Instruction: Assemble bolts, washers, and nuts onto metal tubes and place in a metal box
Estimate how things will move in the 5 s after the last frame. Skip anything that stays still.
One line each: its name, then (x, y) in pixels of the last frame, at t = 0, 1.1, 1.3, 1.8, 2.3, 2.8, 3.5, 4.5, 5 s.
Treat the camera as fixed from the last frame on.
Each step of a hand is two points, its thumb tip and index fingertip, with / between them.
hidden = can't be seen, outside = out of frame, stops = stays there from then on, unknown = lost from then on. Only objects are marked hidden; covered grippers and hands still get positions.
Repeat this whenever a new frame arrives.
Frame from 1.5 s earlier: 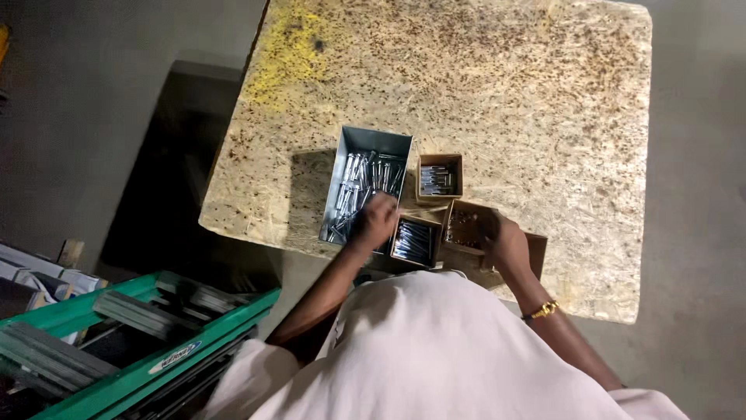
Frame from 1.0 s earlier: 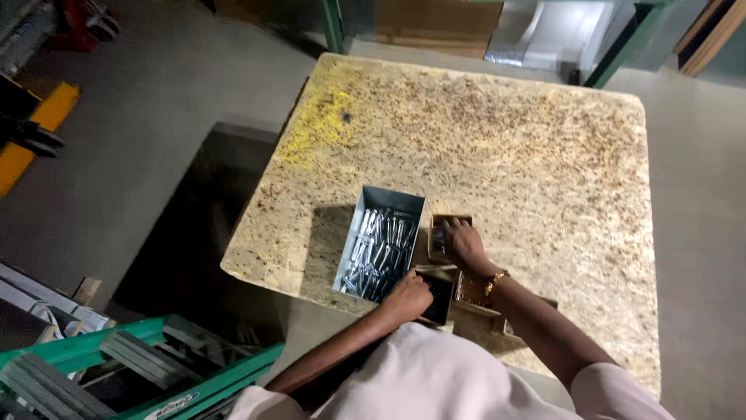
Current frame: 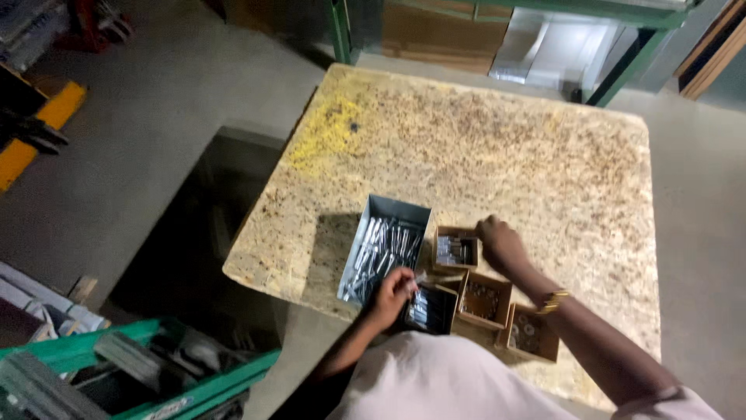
short silver metal tube: hidden (483, 251) (491, 246) (463, 257) (528, 282) (582, 333) (609, 356) (584, 333) (571, 321)
long silver bolt: (414, 288) (452, 237) (469, 250) (458, 260) hidden hidden hidden hidden hidden
left hand: (412, 283)/(413, 277) (459, 245)/(458, 232) (466, 251)/(466, 250) (475, 262)/(471, 243) (475, 232)/(472, 238) (550, 330)/(550, 341) (524, 336)/(521, 346) (549, 307)/(585, 300) (532, 294)/(550, 283)
right hand: (486, 242)/(483, 238) (500, 250)/(498, 236) (513, 242)/(511, 232) (472, 256)/(463, 248) (528, 255)/(519, 256) (588, 321)/(587, 328) (605, 339)/(617, 357) (579, 305)/(565, 283) (570, 307)/(561, 303)

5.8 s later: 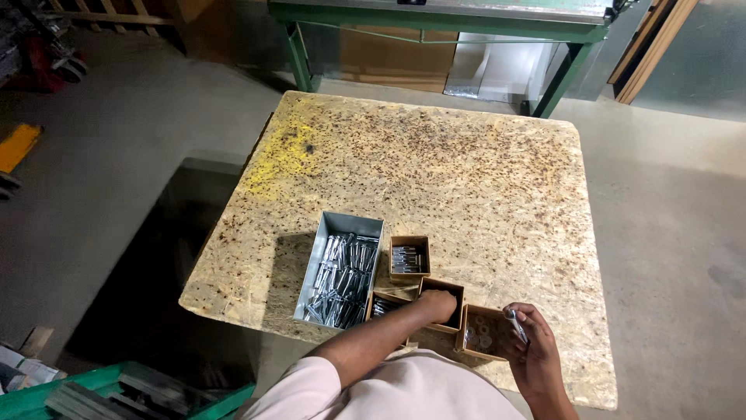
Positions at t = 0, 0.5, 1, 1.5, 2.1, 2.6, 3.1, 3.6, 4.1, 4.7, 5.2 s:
short silver metal tube: (518, 328) (517, 327) (517, 324) (513, 322) (456, 323) (423, 322) (379, 313) (372, 314) (413, 317) (452, 322) (448, 320)
small flat washer: (511, 314) (510, 314) (510, 312) (505, 310) (450, 319) (416, 313) (374, 306) (368, 306) (409, 307) (443, 312) hidden
small silver nut: hidden hidden hidden hidden (443, 318) (403, 311) (353, 302) (347, 301) (399, 304) (440, 311) hidden
left hand: (444, 312)/(445, 310) (442, 311)/(446, 307) (445, 308)/(447, 309) (450, 317)/(452, 310) (444, 320)/(444, 309) (401, 313)/(404, 301) (349, 310)/(353, 294) (345, 308)/(346, 294) (387, 306)/(390, 284) (404, 283)/(402, 272) (445, 311)/(428, 320)
right hand: (514, 315)/(508, 315) (514, 314)/(508, 315) (514, 312)/(507, 313) (509, 309)/(505, 312) (453, 322)/(451, 325) (419, 312)/(418, 311) (377, 300)/(377, 301) (373, 300)/(374, 306) (411, 310)/(419, 314) (451, 312)/(456, 320) (451, 319)/(449, 331)

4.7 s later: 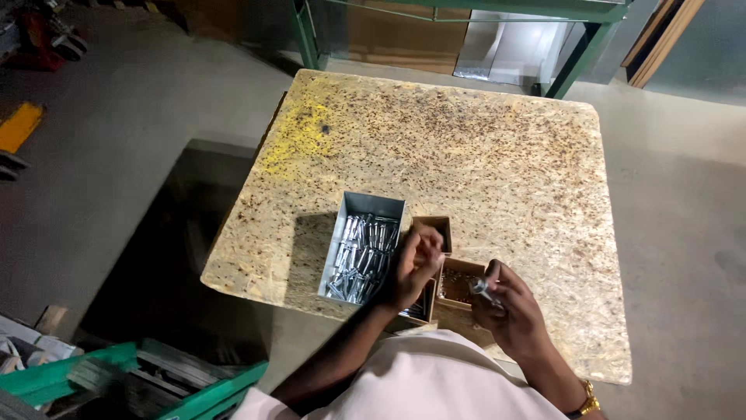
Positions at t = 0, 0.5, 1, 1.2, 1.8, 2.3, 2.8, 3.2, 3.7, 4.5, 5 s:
short silver metal tube: (488, 296) (484, 295) (485, 291) (475, 281) (416, 269) (388, 253) hidden hidden hidden hidden hidden
left hand: (442, 258)/(440, 248) (483, 285)/(464, 294) (474, 283)/(471, 282) (455, 280)/(454, 276) (402, 264)/(401, 259) (393, 241)/(385, 234) (391, 226)/(391, 221) (421, 297)/(421, 298) (414, 278)/(415, 286) (422, 295)/(419, 300) (435, 296)/(432, 297)
right hand: (487, 287)/(492, 295) (486, 294)/(484, 306) (493, 285)/(485, 295) (475, 292)/(474, 281) (435, 269)/(433, 287) (389, 271)/(390, 273) (450, 276)/(454, 281) (466, 271)/(475, 276) (437, 238)/(430, 230) (457, 248)/(447, 235) (508, 230)/(495, 238)

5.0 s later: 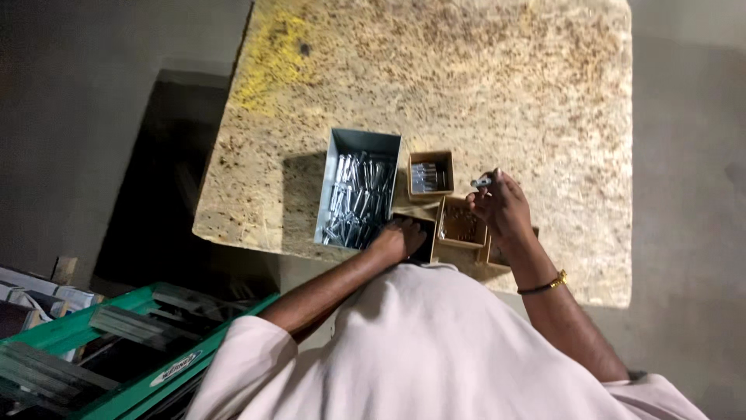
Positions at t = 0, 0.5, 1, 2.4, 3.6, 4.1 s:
short silver metal tube: (481, 182) (476, 191) (455, 199) (564, 266) (545, 254) (535, 233)
small flat washer: hidden hidden hidden hidden (541, 238) (532, 217)
left hand: (421, 238)/(419, 239) (414, 240)/(422, 234) (431, 212)/(434, 202) (509, 261)/(504, 265) (547, 236)/(544, 228) (530, 226)/(528, 220)
right hand: (497, 171)/(483, 180) (506, 175)/(490, 184) (482, 179)/(470, 187) (582, 246)/(559, 245) (541, 241)/(545, 242) (536, 221)/(529, 202)

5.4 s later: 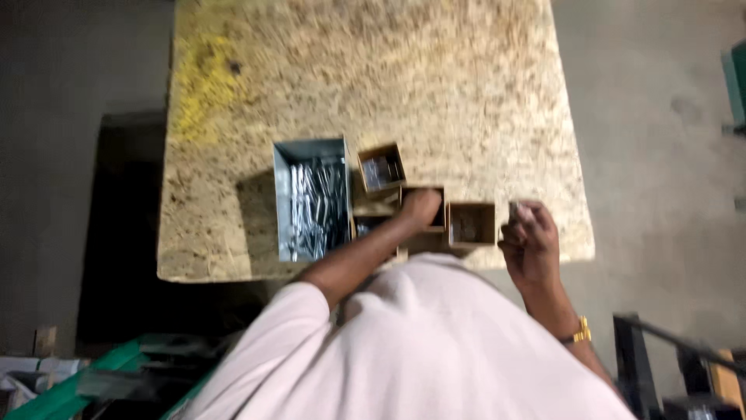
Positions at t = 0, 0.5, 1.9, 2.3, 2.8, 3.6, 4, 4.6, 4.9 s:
short silver metal tube: (515, 216) (506, 208) (403, 198) (412, 200) (409, 196) (435, 188) (426, 194) (406, 206) (381, 208)
small flat washer: hidden (495, 204) (397, 195) (405, 195) (403, 192) (424, 178) (417, 190) hidden hidden
small silver nut: hidden hidden (386, 198) (401, 195) (395, 194) (421, 177) (408, 191) hidden hidden
left hand: (431, 205)/(430, 211) (446, 202)/(442, 193) (383, 202)/(385, 188) (358, 182)/(349, 157) (390, 201)/(381, 200) (515, 229)/(522, 258) (405, 184)/(387, 193) (398, 198)/(388, 196) (368, 204)/(371, 218)
right hand: (521, 207)/(517, 207) (495, 207)/(496, 207) (408, 197)/(419, 199) (416, 193)/(426, 200) (412, 193)/(422, 200) (445, 180)/(444, 175) (420, 203)/(424, 192) (416, 205)/(408, 204) (390, 212)/(387, 209)

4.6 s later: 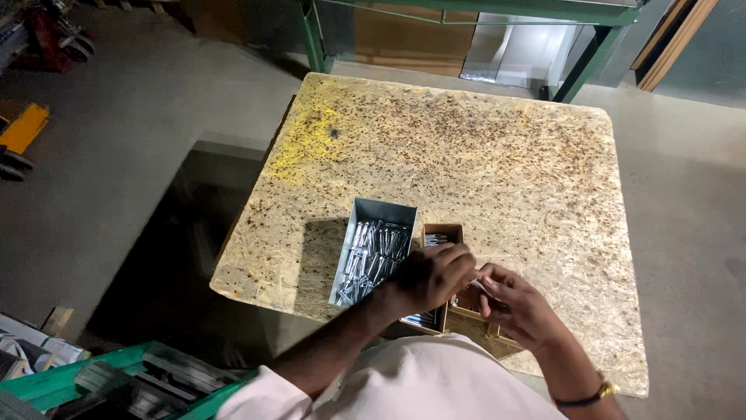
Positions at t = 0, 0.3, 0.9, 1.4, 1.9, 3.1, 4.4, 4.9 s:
short silver metal tube: (479, 285) (449, 281) (416, 276) hidden hidden hidden hidden hidden
short silver metal tube: hidden hidden hidden hidden hidden (467, 235) (481, 259) hidden
left hand: (478, 275)/(467, 270) (440, 274)/(437, 288) (411, 267)/(409, 263) (369, 280)/(372, 270) (392, 264)/(395, 256) (421, 277)/(429, 273) (485, 264)/(486, 247) (516, 340)/(514, 341)
right hand: (486, 287)/(477, 284) (458, 286)/(454, 283) (425, 290)/(423, 259) (456, 282)/(455, 270) (453, 257)/(449, 255) (461, 247)/(458, 236) (490, 272)/(480, 272) (572, 311)/(558, 303)

